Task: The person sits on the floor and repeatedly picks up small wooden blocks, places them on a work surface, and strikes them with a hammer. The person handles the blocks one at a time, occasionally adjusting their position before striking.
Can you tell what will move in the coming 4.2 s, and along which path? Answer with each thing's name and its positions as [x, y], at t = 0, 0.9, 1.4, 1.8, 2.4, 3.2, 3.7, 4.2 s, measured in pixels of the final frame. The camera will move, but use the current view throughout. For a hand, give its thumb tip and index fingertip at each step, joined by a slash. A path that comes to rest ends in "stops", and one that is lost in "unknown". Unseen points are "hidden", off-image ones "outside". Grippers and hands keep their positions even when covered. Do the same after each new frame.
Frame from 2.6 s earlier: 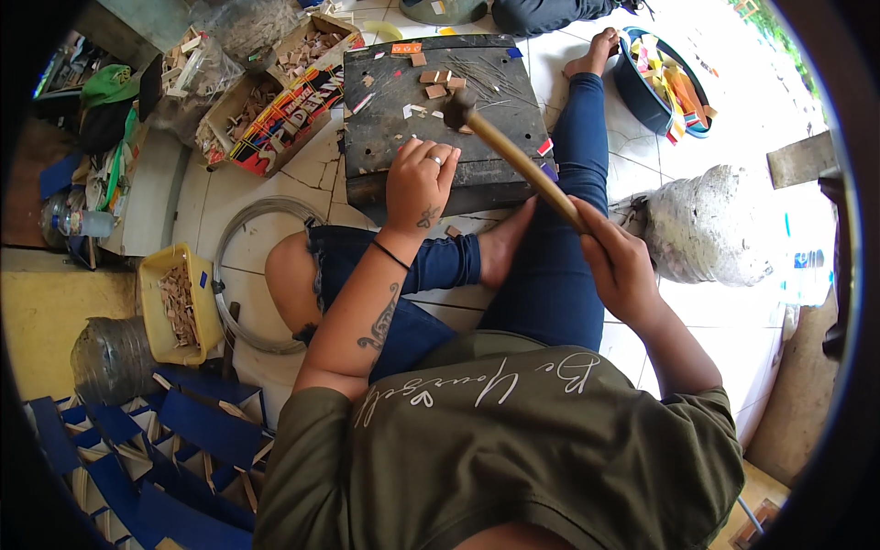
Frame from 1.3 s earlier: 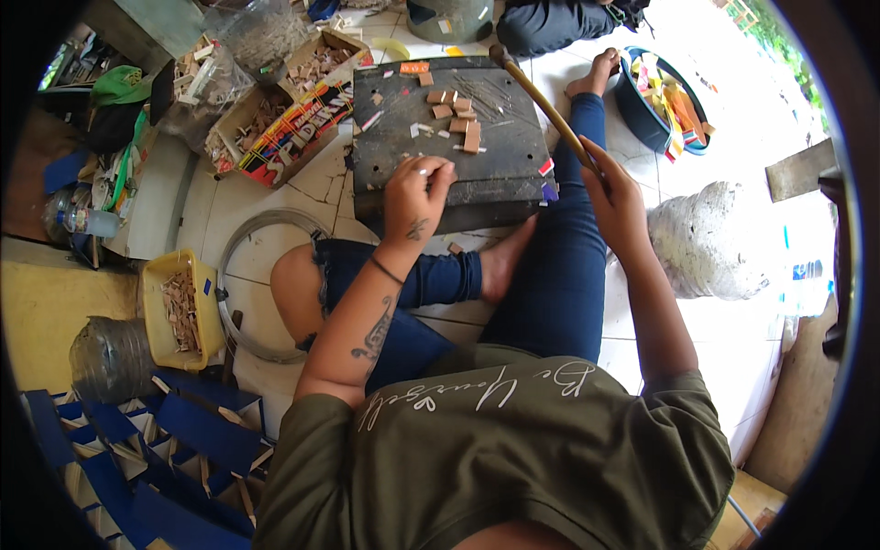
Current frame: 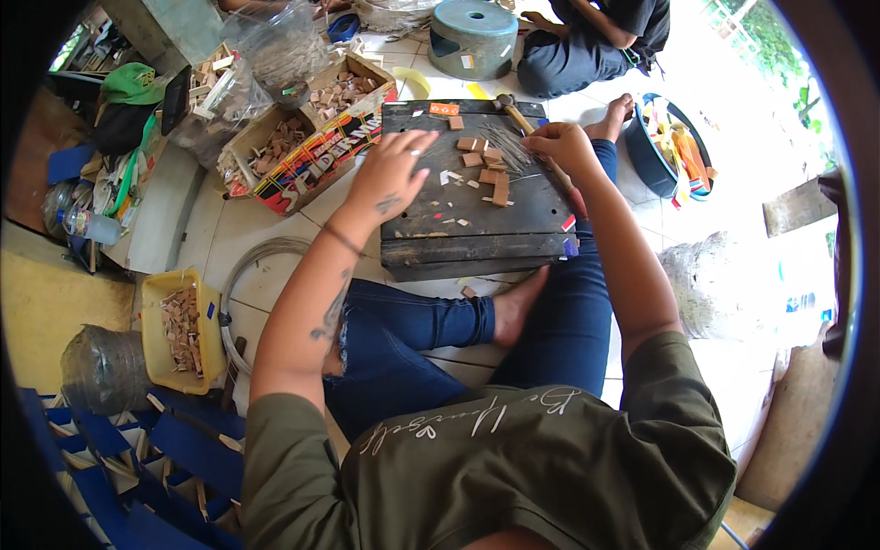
hammer with wooden handle: [542, 151] [542, 151] [542, 151] [542, 151] [542, 151] [569, 145] [554, 239] [558, 241]
left hand: [424, 170]/[434, 134] [486, 244]/[481, 240] [484, 244]/[476, 237] [484, 244]/[476, 240] [488, 238]/[482, 235] [489, 232]/[482, 236] stops
right hand: [524, 140]/[529, 145] [507, 219]/[508, 211] [497, 221]/[502, 214] [492, 227]/[498, 220] [487, 228]/[492, 219] [577, 193]/[572, 172] [595, 312]/[588, 264] [598, 317]/[588, 273]

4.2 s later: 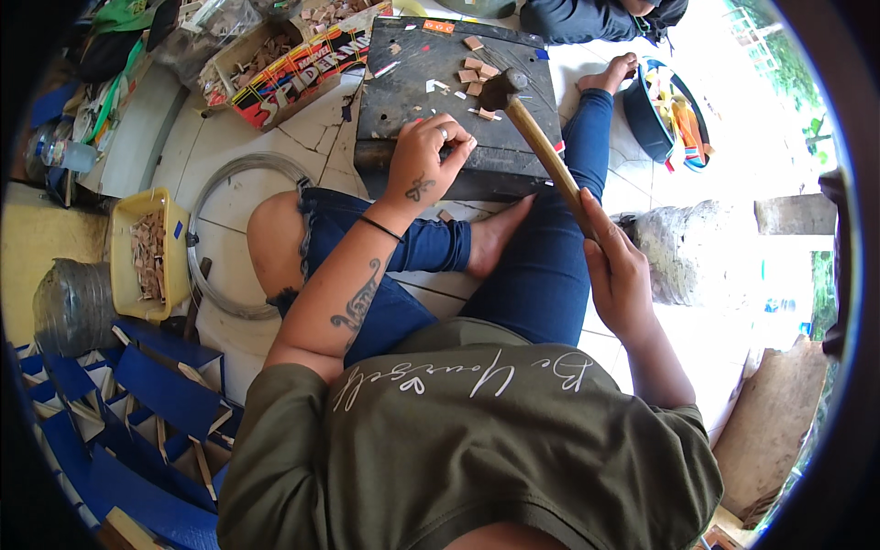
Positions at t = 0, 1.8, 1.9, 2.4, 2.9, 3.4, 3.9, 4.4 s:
hammer with wooden handle: [547, 155] [556, 161] [551, 170] [521, 190] [525, 189] [530, 190] [522, 183] [554, 168]
left hand: [472, 144]/[464, 147] [458, 151]/[452, 133] [449, 155]/[445, 147] [450, 155]/[445, 153] [451, 153]/[444, 153] [450, 152]/[444, 151] [450, 159]/[443, 158] [451, 152]/[449, 146]
right hand: [585, 243]/[578, 190] [576, 238]/[579, 195] [570, 241]/[571, 198] [547, 254]/[545, 206] [550, 255]/[545, 212] [554, 254]/[549, 210] [554, 253]/[548, 210] [571, 239]/[576, 196]

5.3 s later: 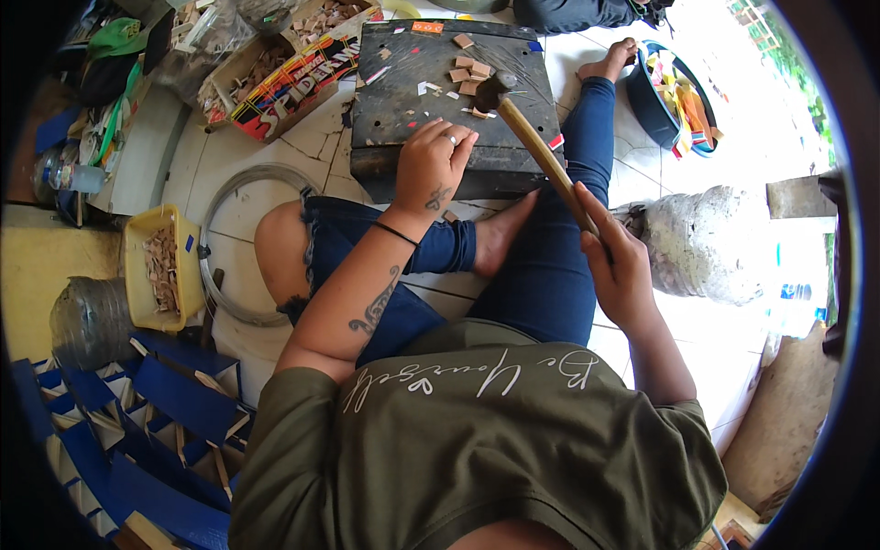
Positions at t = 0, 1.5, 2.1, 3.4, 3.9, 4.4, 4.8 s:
hammer with wooden handle: [545, 158] [536, 173] [572, 87] [531, 73] stops
short metal wire pin: hidden hidden hidden hidden [511, 93] [486, 141] [477, 144]
left hand: [476, 136]/[468, 138] [474, 135]/[466, 139] [468, 139]/[469, 129] [431, 83]/[429, 67] [460, 111]/[463, 87] [465, 156]/[464, 147] [465, 156]/[463, 150]
right hand: [587, 237]/[579, 185] [582, 238]/[573, 188] [594, 143]/[592, 102] [513, 53]/[513, 60] [532, 82]/[528, 83] [490, 133]/[495, 128] [480, 137]/[489, 130]

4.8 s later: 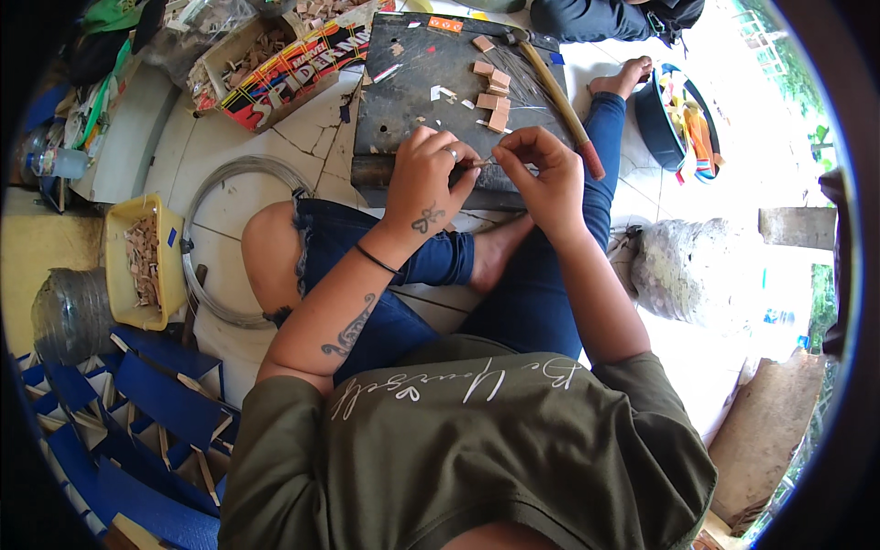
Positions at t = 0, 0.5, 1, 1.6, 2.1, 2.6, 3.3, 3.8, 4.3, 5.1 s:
hammer with wooden handle: [560, 99] [560, 99] [560, 99] [572, 144] [570, 192] [570, 196] [561, 107] [571, 111] stops
small wooden block: [477, 164] [476, 161] [488, 157] hidden hidden hidden [479, 168] [489, 171] [494, 178] [474, 154]
left hand: [475, 171]/[474, 164] [475, 170]/[474, 165] [490, 161]/[483, 160] [487, 155]/[481, 159] [486, 154]/[476, 158] [486, 153]/[476, 155] [481, 166]/[477, 169] [496, 174]/[493, 184] [496, 176]/[495, 197] [480, 161]/[480, 153]
right hand: [494, 154]/[504, 147] [491, 155]/[495, 144] [534, 124]/[553, 102] [589, 210]/[585, 176] [593, 272]/[597, 220] [590, 272]/[590, 225] [568, 142]/[574, 113] [496, 151]/[497, 148] [505, 143]/[503, 156] [538, 139]/[552, 116]

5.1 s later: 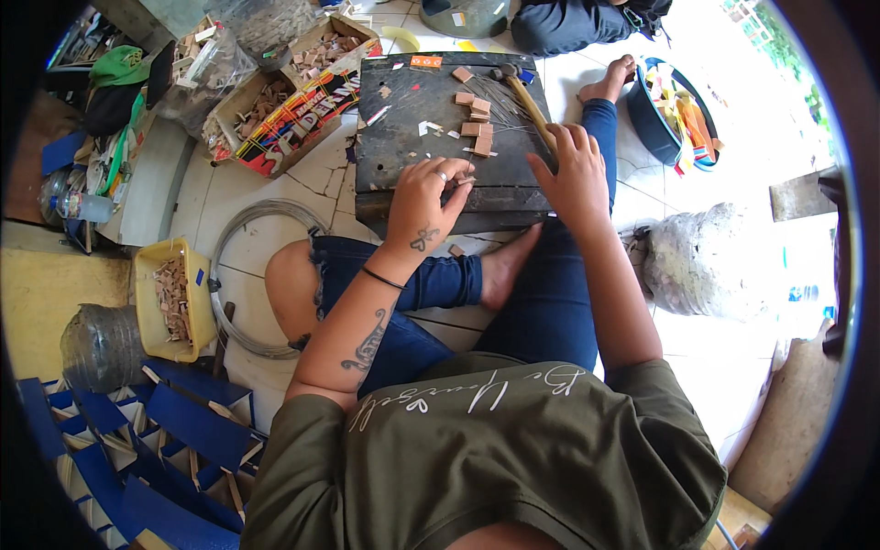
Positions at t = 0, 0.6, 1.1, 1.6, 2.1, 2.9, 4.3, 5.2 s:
hammer with wooden handle: [543, 126] [550, 142] [538, 216] [537, 212] [567, 188] [541, 197] [554, 201] [522, 205]
small wooden block: [465, 180] hidden hidden hidden hidden hidden [443, 181] hidden
left hand: [471, 186]/[469, 178] [471, 179]/[464, 182] [467, 177]/[461, 181] [465, 175]/[459, 180] [459, 169]/[454, 173] [453, 201]/[448, 190] [450, 183]/[446, 177] [459, 173]/[450, 177]
right hand: [523, 157]/[533, 133] [575, 208]/[569, 182] [576, 283]/[567, 234] [578, 276]/[569, 226] [592, 268]/[591, 220] [567, 260]/[568, 224] [582, 273]/[582, 232] [571, 267]/[557, 220]

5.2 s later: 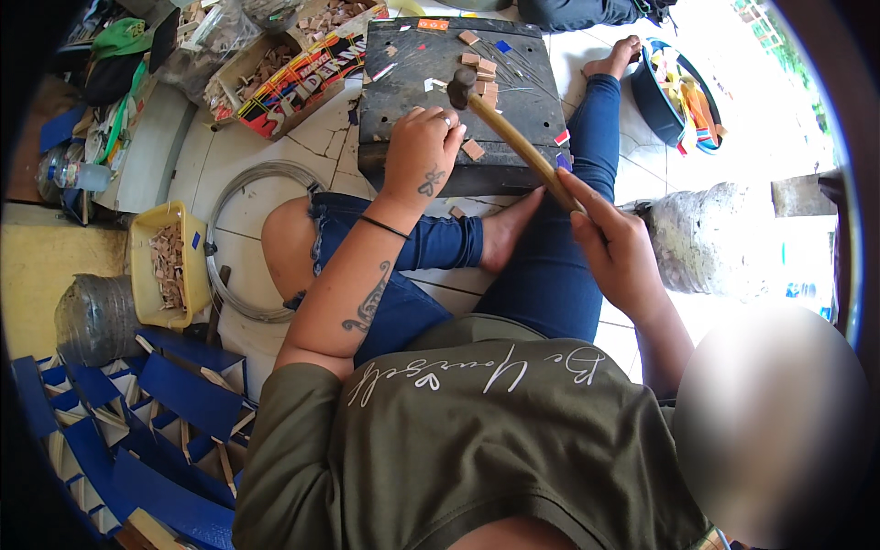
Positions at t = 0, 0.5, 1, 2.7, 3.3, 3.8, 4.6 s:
hammer with wooden handle: [528, 153] [529, 150] [530, 147] [529, 58] [538, 71] stops
small wooden block: hidden hidden hidden hidden hidden [469, 73] [455, 143]
short metal wire pin: hidden hidden hidden hidden hidden [519, 86] [514, 130]
left hand: [463, 129]/[454, 133] [463, 129]/[454, 132] [464, 128]/[452, 133] [156, 268]/[154, 278] [449, 80]/[453, 56] [468, 80]/[464, 71] [455, 149]/[449, 142]
right hand: [576, 220]/[562, 172] [582, 218]/[567, 170] [582, 213]/[566, 165] [526, 78]/[532, 67] [519, 58]/[521, 62] [532, 82]/[528, 68] [514, 129]/[516, 117]

